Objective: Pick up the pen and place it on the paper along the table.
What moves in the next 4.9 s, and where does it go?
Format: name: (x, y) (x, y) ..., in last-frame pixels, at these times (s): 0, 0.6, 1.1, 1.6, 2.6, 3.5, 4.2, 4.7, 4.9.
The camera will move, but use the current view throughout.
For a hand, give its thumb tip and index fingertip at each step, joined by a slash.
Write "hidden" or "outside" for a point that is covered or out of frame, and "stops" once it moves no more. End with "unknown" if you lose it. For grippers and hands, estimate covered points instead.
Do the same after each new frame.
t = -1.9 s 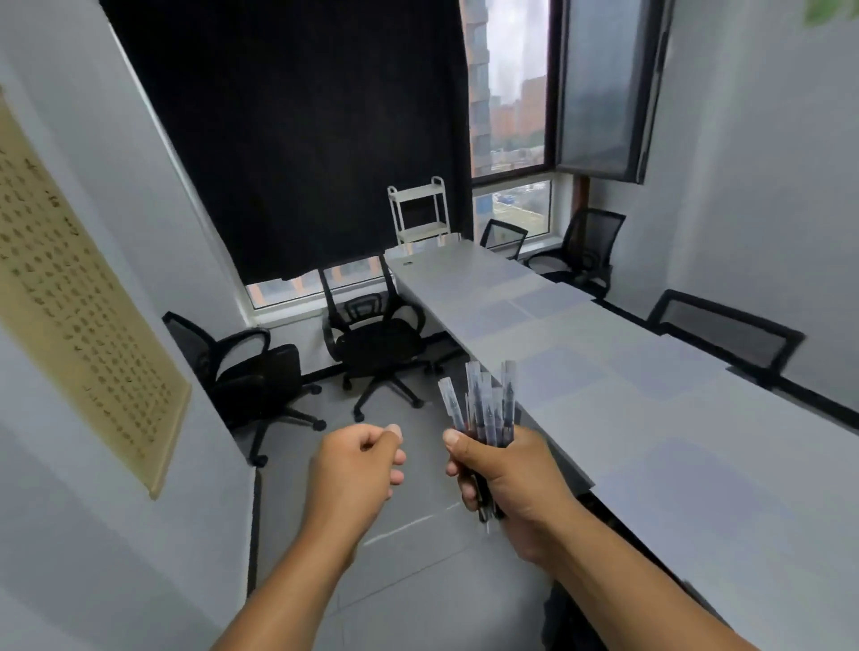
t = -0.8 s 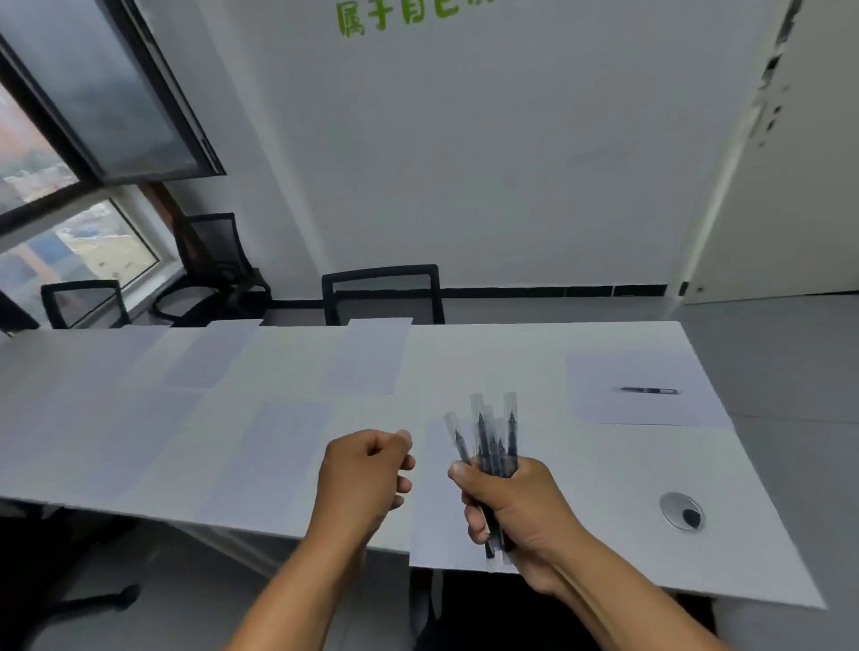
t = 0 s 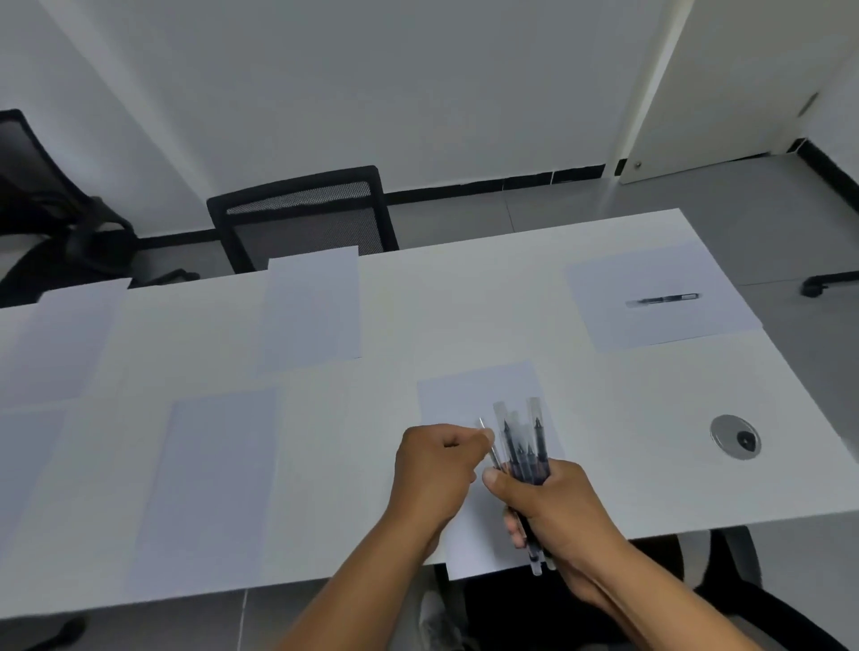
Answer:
bunch of clear-capped black pens: (528, 477) (548, 487) (554, 505) (544, 504) (456, 504) outside outside (18, 620) (68, 548)
black pen with clear cap: (502, 477) (481, 470) (475, 473) (467, 472) hidden hidden (465, 470) stops
black pen with clear cap: hidden hidden hidden hidden hidden hidden outside outside (34, 537)
left hand: (485, 430)/(488, 456) (468, 425)/(456, 457) (465, 427)/(457, 437) (462, 431)/(444, 432) (392, 441)/(389, 453) outside outside outside (40, 501)/(37, 528)
right hand: (487, 473)/(498, 489) (517, 477)/(522, 494) (525, 494)/(530, 510) (520, 496)/(520, 513) (414, 512)/(418, 491) outside outside outside (34, 542)/(24, 561)

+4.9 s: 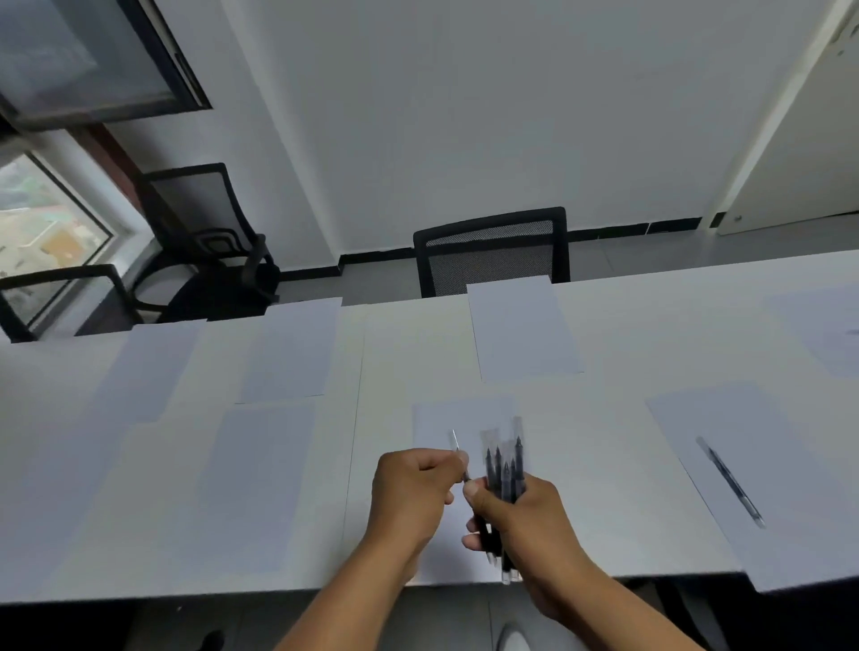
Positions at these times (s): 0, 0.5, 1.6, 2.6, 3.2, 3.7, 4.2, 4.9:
bunch of clear-capped black pens: (505, 494) (518, 461) (525, 474) (511, 442) (430, 460) (277, 519) (132, 572) (183, 472)
black pen with clear cap: (468, 483) (454, 467) (450, 488) (443, 480) stops
black pen with clear cap: hidden hidden hidden hidden hidden hidden (108, 568) (162, 470)
left hand: (461, 454)/(467, 476) (449, 429)/(451, 447) (453, 462)/(439, 472) (433, 419)/(430, 448) (341, 434)/(343, 468) (183, 496)/(187, 538) (65, 525)/(67, 566) (157, 441)/(157, 462)
right hand: (469, 488)/(468, 502) (492, 451)/(500, 468) (499, 466)/(508, 489) (480, 436)/(496, 453) (401, 462)/(395, 456) (252, 527)/(245, 518) (98, 583)/(93, 582) (156, 476)/(149, 480)

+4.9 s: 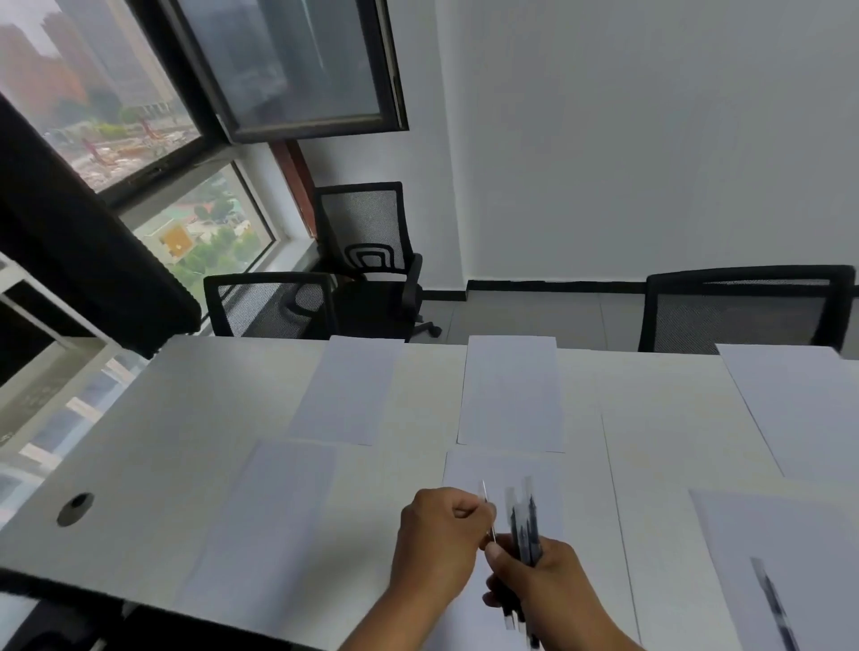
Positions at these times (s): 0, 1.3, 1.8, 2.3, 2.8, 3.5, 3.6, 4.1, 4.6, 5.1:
bunch of clear-capped black pens: (523, 553) (516, 532) (533, 548) (535, 548) (538, 548) (487, 504) (467, 506) (324, 541) (246, 536) (290, 521)
black pen with clear cap: (494, 544) (456, 548) (466, 557) (465, 556) (460, 551) stops
black pen with clear cap: hidden hidden hidden hidden hidden hidden hidden (270, 526) (172, 516) (203, 514)
left hand: (486, 504)/(486, 531) (459, 507)/(455, 521) (465, 515)/(461, 517) (466, 522)/(450, 534) (460, 520)/(436, 528) (432, 464)/(429, 485) (420, 461)/(418, 483) (298, 498)/(283, 532) (215, 486)/(206, 516) (237, 485)/(229, 509)
right hand: (488, 550)/(481, 554) (490, 520)/(481, 525) (510, 535)/(498, 537) (512, 534)/(500, 536) (517, 539)/(510, 529) (467, 484)/(455, 506) (447, 491)/(432, 507) (301, 533)/(289, 549) (223, 522)/(213, 537) (269, 520)/(260, 530)

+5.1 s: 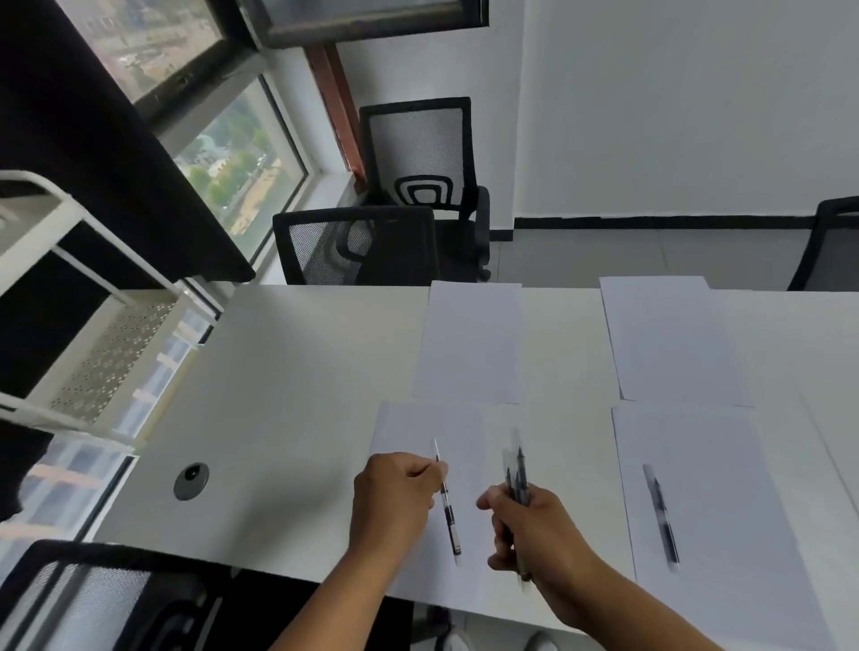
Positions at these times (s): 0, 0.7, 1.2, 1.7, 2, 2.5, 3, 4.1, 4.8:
bunch of clear-capped black pens: (518, 501) (492, 490) (499, 484) (503, 485) (503, 489) (515, 490) (629, 504) hidden hidden
black pen with clear cap: (447, 503) (417, 479) (423, 481) (416, 474) (415, 476) (411, 468) (413, 471) hidden hidden
left hand: (441, 461)/(443, 490) (422, 457)/(415, 473) (421, 463)/(410, 461) (415, 469)/(397, 486) (417, 468)/(416, 469) (417, 462)/(401, 478) (541, 423)/(536, 445) unknown
right hand: (493, 500)/(480, 511) (469, 485)/(457, 496) (478, 480)/(466, 488) (482, 480)/(470, 488) (484, 482)/(470, 490) (496, 482)/(481, 492) (596, 497)/(581, 498) unknown

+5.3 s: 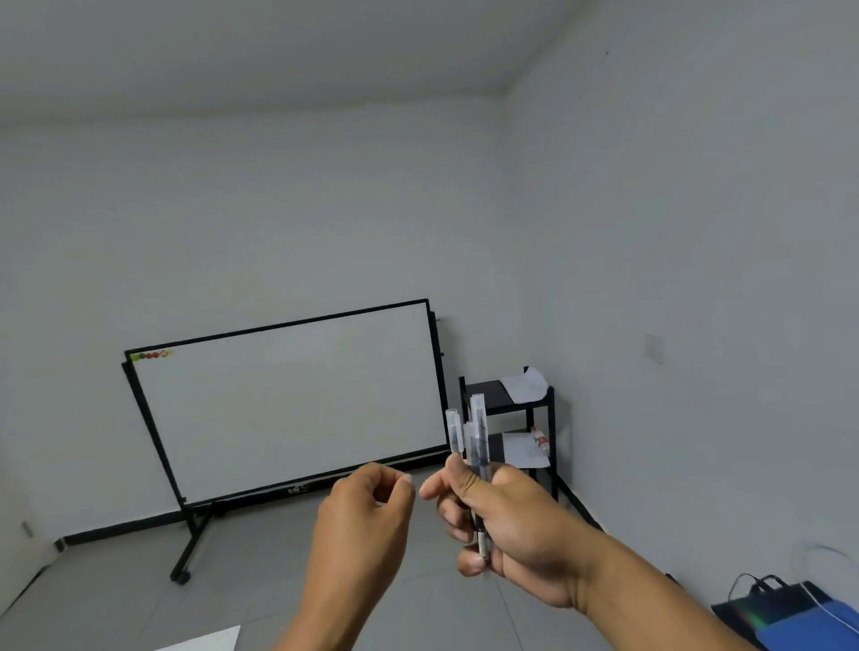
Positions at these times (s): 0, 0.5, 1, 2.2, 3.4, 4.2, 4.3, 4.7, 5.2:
bunch of clear-capped black pens: (474, 472) (443, 357) (386, 326) (224, 338) outside outside outside outside outside
left hand: (405, 479)/(412, 505) (401, 370)/(406, 385) (360, 332)/(364, 339) (199, 350)/(206, 354) outside outside outside outside outside
right hand: (447, 455)/(423, 501) (428, 342)/(432, 372) (376, 316)/(376, 336) (215, 337)/(222, 351) outside outside outside outside outside

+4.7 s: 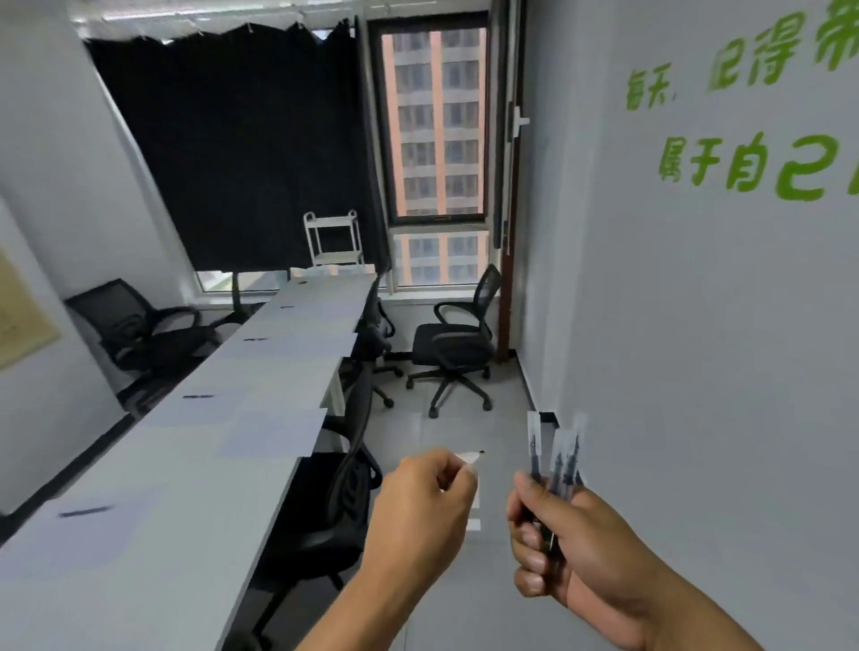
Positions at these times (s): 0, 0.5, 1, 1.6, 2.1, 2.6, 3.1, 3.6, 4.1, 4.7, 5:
bunch of clear-capped black pens: (553, 486) (406, 336) (384, 303) (340, 316) (312, 343) (306, 368) (308, 376) (303, 375) (292, 363) (319, 329) (341, 308)
black pen with clear cap: hidden hidden (377, 301) (332, 312) (300, 343) (278, 387) (274, 417) (272, 422) (276, 405) stops
left hand: (468, 463)/(469, 496) (355, 333)/(361, 348) (341, 307)/(348, 313) (319, 305)/(327, 309) (288, 342)/(298, 345) (261, 391)/(273, 390) (256, 422)/(264, 421) (260, 426)/(261, 427) (259, 404)/(261, 408) (295, 335)/(299, 343) (322, 295)/(329, 304)
right hand: (510, 478)/(509, 522) (386, 335)/(373, 362) (369, 302)/(365, 321) (328, 317)/(331, 333) (299, 345)/(309, 361) (297, 372)/(308, 381) (299, 381)/(313, 384) (293, 381)/(306, 382) (285, 366)/(296, 370) (310, 332)/(318, 339) (331, 307)/(339, 320)

